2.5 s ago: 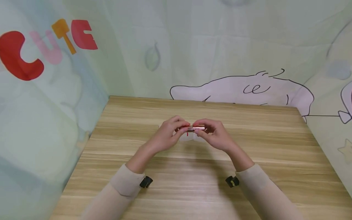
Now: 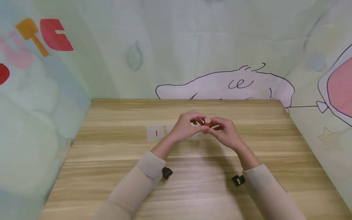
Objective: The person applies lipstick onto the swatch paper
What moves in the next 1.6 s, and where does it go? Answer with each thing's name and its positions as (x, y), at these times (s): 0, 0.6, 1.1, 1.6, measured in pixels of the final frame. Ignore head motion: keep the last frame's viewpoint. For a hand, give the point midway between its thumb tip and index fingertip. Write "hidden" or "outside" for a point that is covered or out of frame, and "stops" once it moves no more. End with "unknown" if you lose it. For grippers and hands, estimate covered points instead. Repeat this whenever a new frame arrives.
left hand: (201, 123) (202, 125) (203, 130) (197, 128)

